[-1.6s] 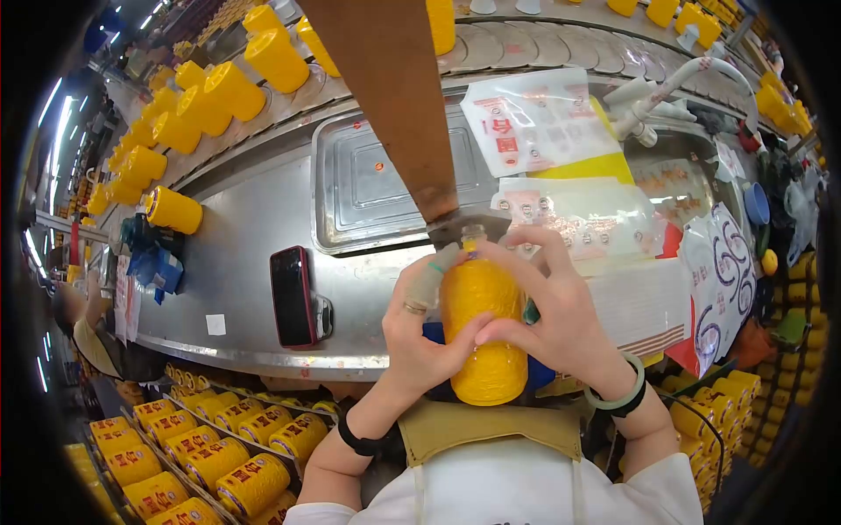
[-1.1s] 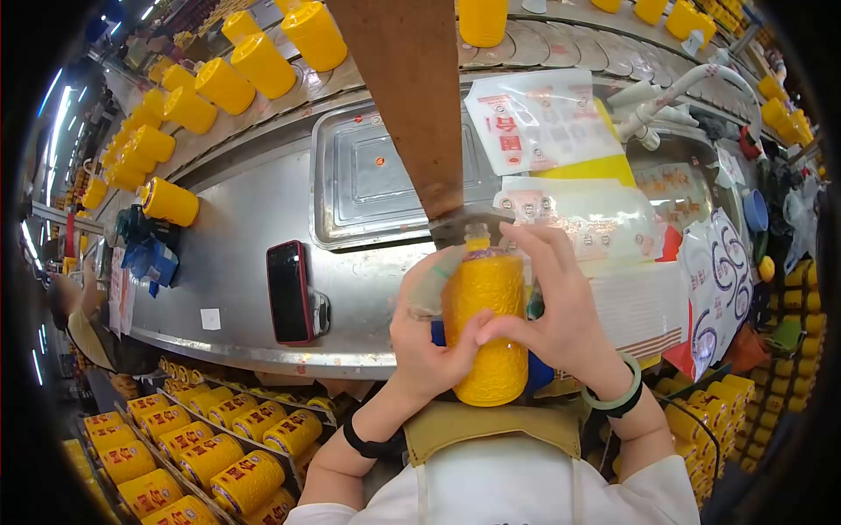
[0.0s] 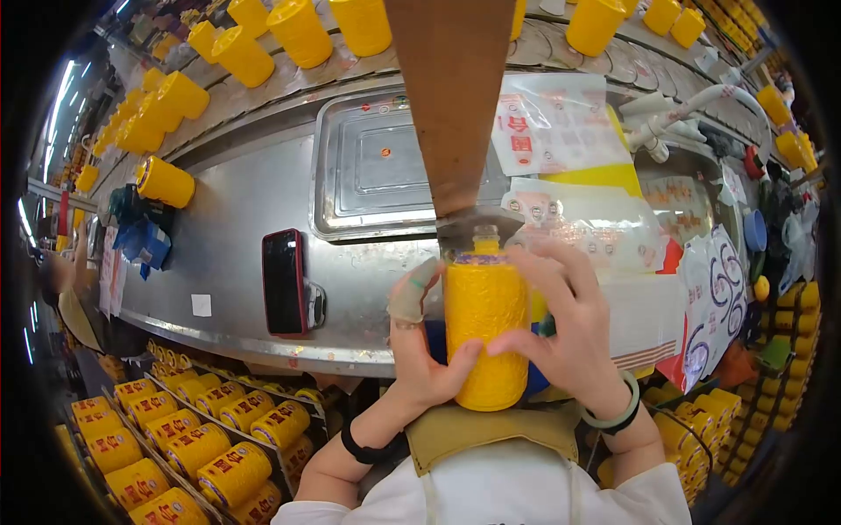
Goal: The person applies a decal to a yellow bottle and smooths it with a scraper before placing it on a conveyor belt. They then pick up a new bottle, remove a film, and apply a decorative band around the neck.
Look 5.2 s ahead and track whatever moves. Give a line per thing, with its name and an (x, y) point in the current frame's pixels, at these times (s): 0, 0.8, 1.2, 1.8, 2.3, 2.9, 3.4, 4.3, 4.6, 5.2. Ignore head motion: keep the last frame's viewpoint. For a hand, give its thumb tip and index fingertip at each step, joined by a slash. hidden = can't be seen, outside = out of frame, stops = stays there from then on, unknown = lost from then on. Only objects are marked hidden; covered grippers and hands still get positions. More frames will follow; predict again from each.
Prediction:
small green scraper: (548, 325) (549, 316) (549, 312) (545, 314) (549, 311) (568, 330) (528, 403) (524, 403) (535, 388) (530, 386)
left hand: (472, 331)/(433, 266) (492, 323)/(457, 258) (506, 323)/(475, 261) (503, 319)/(481, 258) (497, 320)/(473, 258) (457, 300)/(482, 260) (423, 254)/(453, 241) (423, 254)/(456, 236) (371, 242)/(434, 233) (385, 252)/(445, 242)
right hand: (484, 348)/(516, 254) (508, 313)/(516, 251) (506, 302)/(508, 256) (502, 300)/(502, 256) (506, 298)/(510, 254) (513, 350)/(547, 274) (517, 392)/(532, 321) (519, 392)/(529, 319) (512, 382)/(540, 311) (506, 380)/(537, 307)

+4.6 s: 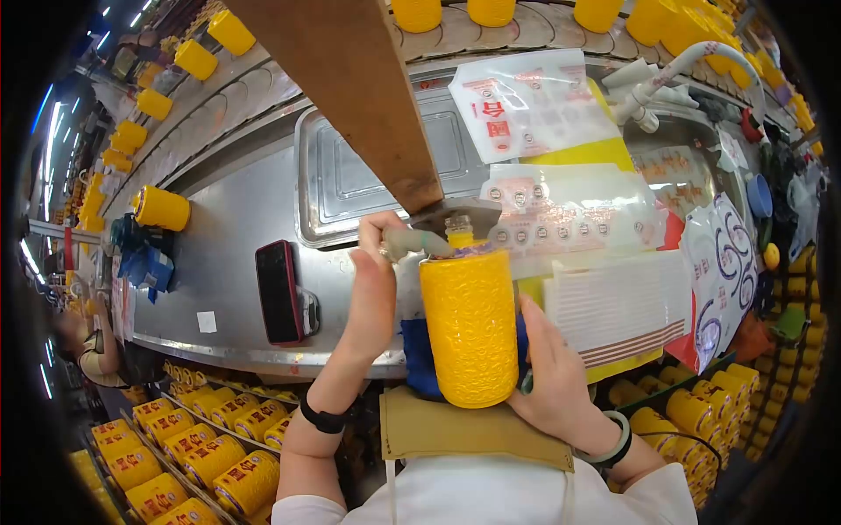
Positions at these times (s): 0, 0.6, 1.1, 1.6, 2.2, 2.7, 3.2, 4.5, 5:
small green scraper: (527, 382) (522, 380) (524, 378) hidden hidden (518, 393) (518, 391) (508, 389) (509, 421)
left hand: (334, 248)/(405, 231) (345, 256)/(416, 239) (397, 268)/(419, 230) (441, 298)/(432, 253) (381, 275)/(422, 250) (412, 247)/(437, 232) (374, 226)/(436, 224) (423, 234)/(476, 236) (417, 233)/(479, 243)
right hand: (505, 376)/(524, 302) (499, 375)/(522, 298) (492, 377)/(522, 296) (485, 374)/(518, 294) (491, 372)/(519, 292) (516, 380)/(500, 316) (505, 380)/(507, 315) (505, 378)/(520, 312) (508, 395)/(514, 340)

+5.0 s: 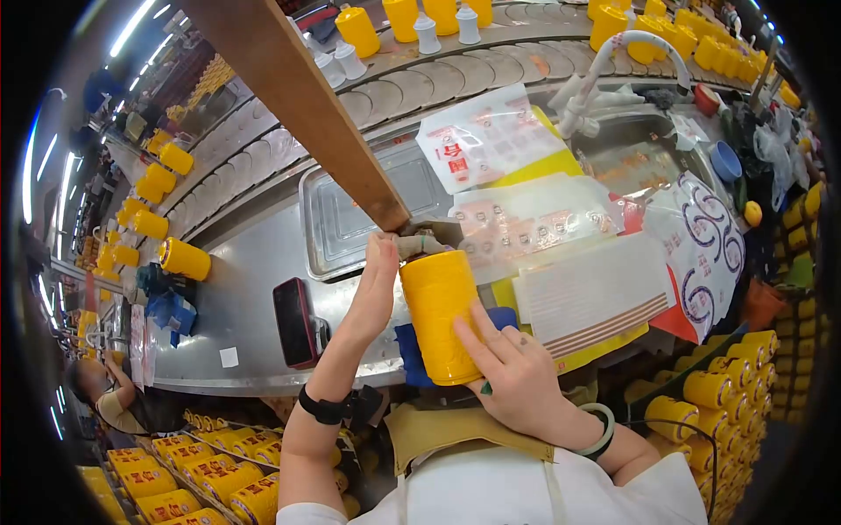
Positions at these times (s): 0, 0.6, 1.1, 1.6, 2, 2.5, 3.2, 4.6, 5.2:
small green scraper: (486, 388) (486, 387) (485, 386) (486, 383) (534, 374) hidden hidden (552, 372) (519, 370)
thin gold decal strip: hidden hidden hidden hidden hidden hidden hidden (494, 368) (461, 377)
left hand: (386, 237)/(440, 247) (377, 240)/(431, 248) (372, 239)/(427, 244) (442, 258)/(438, 250) (412, 373)/(373, 289) (473, 371)/(421, 321) (474, 367)/(413, 314) (470, 366)/(411, 317) (451, 380)/(406, 323)
right hand: (485, 371)/(472, 311) (486, 366)/(487, 293) (489, 373)/(476, 308) (495, 363)/(470, 310) (503, 382)/(489, 329) (603, 283)/(604, 251) (644, 210)/(642, 206) (511, 375)/(515, 371) (477, 376)/(486, 372)

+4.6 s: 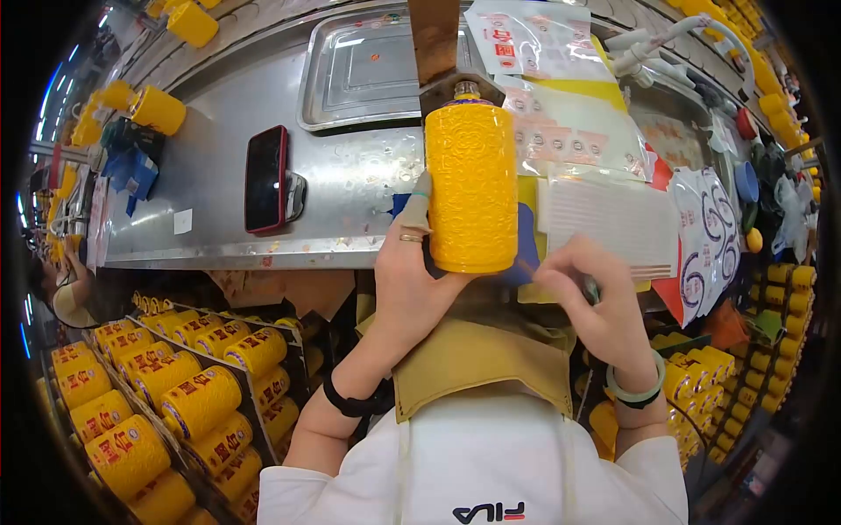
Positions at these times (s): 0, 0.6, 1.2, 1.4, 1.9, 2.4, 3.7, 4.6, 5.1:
small green scraper: (591, 289) (553, 277) (554, 275) (553, 274) (562, 274) (571, 275) (570, 273) (561, 274) (558, 277)
thin gold decal strip: (523, 266) (478, 270) (473, 270) (479, 271) (487, 268) (487, 271) (486, 270) (488, 272) (476, 271)
left hand: (484, 261)/(428, 180) (463, 271)/(421, 186) (441, 271)/(421, 219) (459, 282)/(458, 268) (463, 272)/(472, 267) (463, 267)/(465, 269) (459, 264)/(461, 257) (459, 271)/(480, 272) (442, 264)/(437, 251)
right hand: (543, 280)/(547, 278) (501, 272)/(509, 270) (502, 270)/(510, 268) (501, 270)/(509, 268) (512, 267)/(520, 265) (522, 269)/(528, 268) stops

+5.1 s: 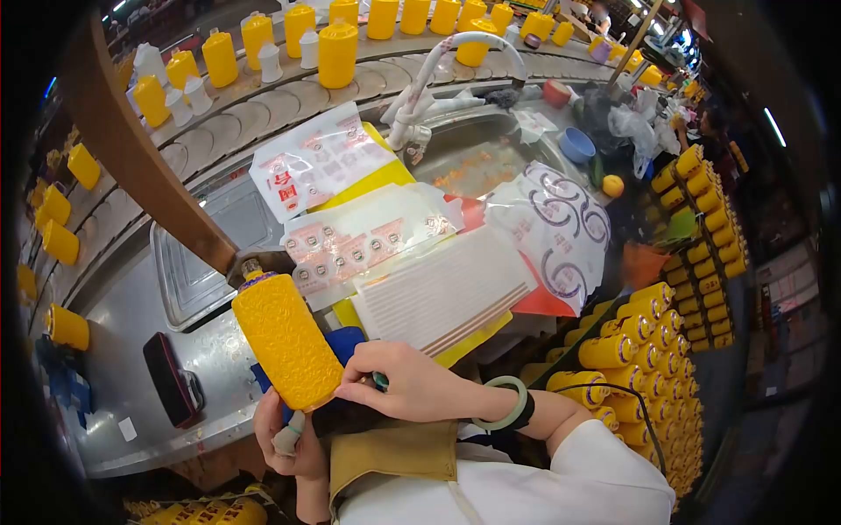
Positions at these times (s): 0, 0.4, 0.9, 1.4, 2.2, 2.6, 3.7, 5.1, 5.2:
left hand: (303, 406)/(289, 401) (299, 408)/(285, 401) (302, 405)/(270, 395) (300, 404)/(273, 394) (300, 404)/(277, 395) (305, 401)/(277, 389) (307, 406)/(291, 403) (306, 407)/(301, 405) (307, 408)/(305, 406)

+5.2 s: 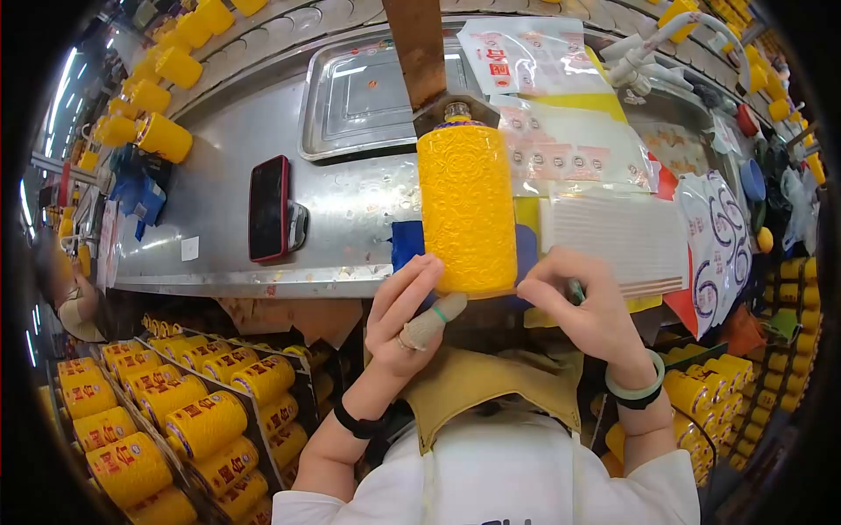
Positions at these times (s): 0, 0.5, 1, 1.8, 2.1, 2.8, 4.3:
small green scraper: (576, 291) (572, 294) (570, 295) (570, 293) (568, 294) (562, 291) (548, 284)
right hand: (525, 289)/(531, 290) (521, 293)/(526, 293) (519, 292)/(524, 290) (520, 292)/(522, 291) (519, 292)/(522, 291) (510, 292)/(519, 290) (497, 291)/(512, 276)

